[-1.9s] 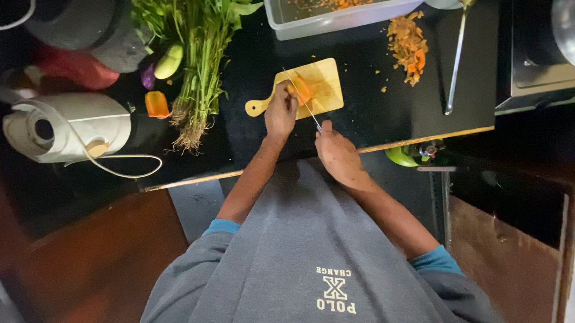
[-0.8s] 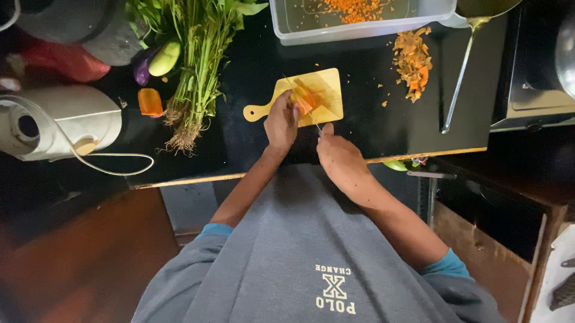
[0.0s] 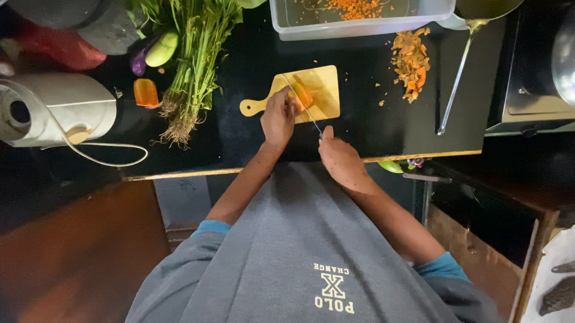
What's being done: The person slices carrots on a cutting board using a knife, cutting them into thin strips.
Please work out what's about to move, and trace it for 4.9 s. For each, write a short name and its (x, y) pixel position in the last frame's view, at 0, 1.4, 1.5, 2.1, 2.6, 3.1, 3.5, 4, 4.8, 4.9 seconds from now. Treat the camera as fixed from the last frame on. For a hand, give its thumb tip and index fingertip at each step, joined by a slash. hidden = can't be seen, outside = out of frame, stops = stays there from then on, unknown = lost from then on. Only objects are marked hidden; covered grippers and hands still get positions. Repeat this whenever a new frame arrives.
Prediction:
steel cleaver: (304, 105) (297, 102) (299, 102) (291, 97) (294, 95) (285, 86) (291, 86) (346, 91) (348, 113) (337, 117)
thick carrot chunk: (301, 98) (296, 96) (296, 94) (294, 96) (294, 95) (291, 98) (287, 97) (299, 93) (275, 83) (263, 94)
left hand: (293, 101)/(287, 87) (293, 104)/(281, 88) (294, 103)/(282, 86) (295, 104)/(282, 88) (294, 103)/(281, 87) (291, 102)/(278, 87) (293, 107)/(279, 90) (303, 103)/(296, 76) (273, 90)/(264, 85) (265, 99)/(256, 97)
right hand: (321, 141)/(329, 141) (317, 138)/(327, 136) (317, 136)/(325, 131) (317, 133)/(322, 129) (318, 128)/(328, 123) (308, 122)/(316, 117) (308, 125)/(318, 118) (346, 135)/(352, 140) (350, 157)/(354, 157) (342, 160)/(348, 155)

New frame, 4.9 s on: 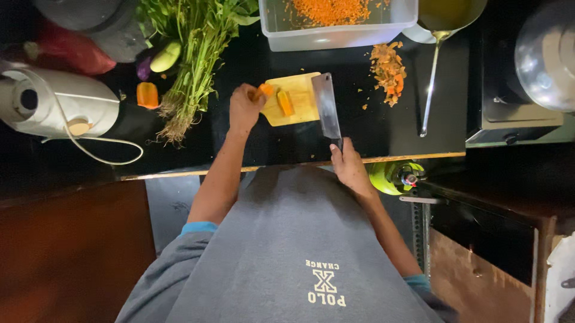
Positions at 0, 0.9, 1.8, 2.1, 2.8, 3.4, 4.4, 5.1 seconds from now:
steel cleaver: (327, 108) (299, 110) (307, 120) (306, 119) (286, 116) (284, 116) (282, 116) (279, 105)
thick carrot chunk: (262, 91) hidden (248, 103) stops
left hand: (263, 95)/(256, 93) (286, 121)/(283, 93) (279, 111)/(281, 96) (282, 114)/(281, 99) (278, 118)/(276, 99) (279, 118)/(276, 101) stops
right hand: (333, 147)/(338, 145) (301, 149)/(308, 150) (306, 159)/(308, 161) (305, 156)/(307, 161) (290, 150)/(298, 149) (289, 151)/(299, 146) (289, 151)/(299, 155) (288, 139)/(299, 137)

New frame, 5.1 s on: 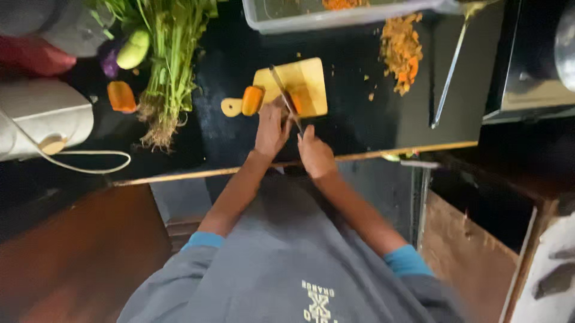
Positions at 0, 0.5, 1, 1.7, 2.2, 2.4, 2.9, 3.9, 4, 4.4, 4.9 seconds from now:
steel cleaver: (286, 97) (289, 90) (328, 108) (299, 106) (299, 106) (298, 106) (298, 104) (293, 96) (292, 93) (296, 87) (327, 97)
flat carrot slab: (296, 101) (283, 109) (286, 123) (292, 121) (296, 118) (297, 117) (301, 113) (301, 101) (301, 99) (302, 114) (297, 130)
right hand: (299, 136)/(310, 132) (301, 131)/(312, 128) (332, 150)/(340, 148) (313, 146)/(322, 145) (309, 147)/(319, 146) (309, 148)/(319, 146) (307, 146)/(317, 147) (304, 133)/(316, 131) (303, 132)/(315, 128) (308, 126)/(318, 122) (332, 138)/(339, 137)

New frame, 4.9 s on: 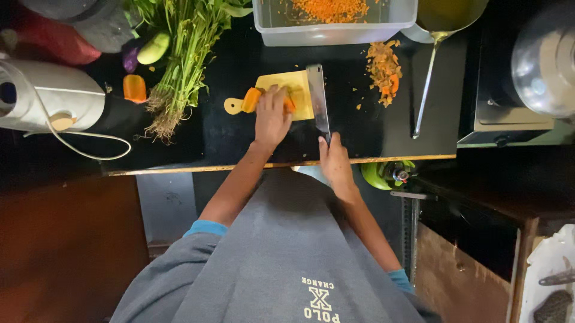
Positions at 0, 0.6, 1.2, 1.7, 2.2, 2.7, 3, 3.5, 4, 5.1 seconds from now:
steel cleaver: (318, 100) (327, 111) (339, 116) (346, 119) (335, 121) (327, 113) (330, 120) (333, 119) (319, 110) (305, 115)
flat carrot slab: (288, 104) (302, 92) (320, 99) (320, 99) (320, 99) (320, 99) (320, 99) (317, 90) hidden (320, 97)
narrow carrot slice: hidden hidden (303, 101) (307, 96) (290, 87) (295, 77) stops
left hand: (288, 115)/(283, 89) (300, 99)/(296, 80) (296, 112)/(302, 93) (297, 98)/(300, 89) (286, 96)/(288, 75) (304, 106)/(309, 93) (300, 97)/(306, 91) (307, 105)/(311, 91) (302, 112)/(304, 93) (296, 109)/(299, 96)
right hand: (321, 138)/(329, 139) (325, 148)/(331, 152) (331, 152)/(333, 155) (338, 155)/(340, 161) (329, 156)/(331, 161) (321, 150)/(325, 153) (322, 157)/(327, 161) (324, 154)/(328, 159) (315, 150)/(322, 153) (303, 145)/(310, 150)

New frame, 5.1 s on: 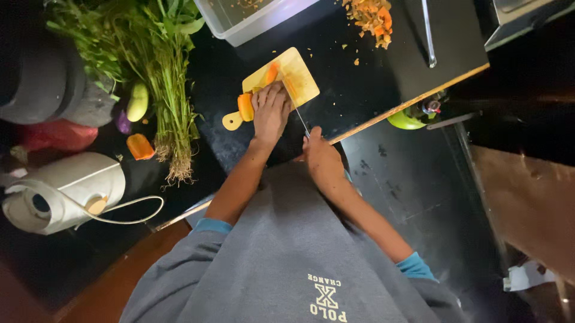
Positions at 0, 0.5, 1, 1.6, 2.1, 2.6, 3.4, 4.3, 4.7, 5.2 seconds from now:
steel cleaver: (296, 107) (298, 106) (298, 107) (299, 105) (296, 100) (296, 106) (294, 98) (295, 102) (293, 104) (286, 88)
right hand: (305, 138)/(315, 139) (310, 139)/(321, 139) (309, 139)/(320, 142) (311, 138)/(321, 138) (307, 137)/(319, 139) (307, 139)/(318, 140) (302, 125)/(312, 126) (305, 133)/(316, 135) (303, 132)/(314, 134) (301, 124)/(311, 125)

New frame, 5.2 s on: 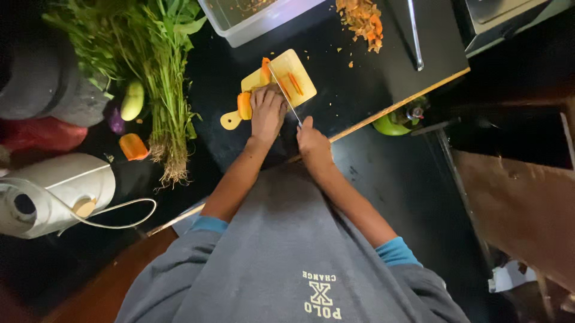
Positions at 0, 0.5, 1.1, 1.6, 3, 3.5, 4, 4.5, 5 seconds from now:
steel cleaver: (284, 93) (284, 95) (281, 86) (290, 81) (337, 93) (336, 92) (333, 93) (337, 93) (328, 94)
bunch of thin carrot strips: (295, 84) (295, 84) (295, 84) (295, 84) (302, 86) (298, 83) (249, 59) (238, 63) (239, 62)
left hand: (285, 105)/(283, 97) (284, 103)/(281, 89) (283, 103)/(279, 92) (283, 100)/(281, 93) (294, 87)/(295, 78) (291, 88)/(293, 81) (251, 69)/(244, 68) (236, 63)/(226, 53) (244, 86)/(239, 82)
right hand: (298, 128)/(308, 129) (302, 131)/(311, 131) (301, 126)/(307, 124) (300, 120)/(310, 120) (336, 133)/(338, 139) (336, 131)/(337, 139) (334, 132)/(336, 139) (337, 132)/(340, 139) (332, 135)/(334, 142)

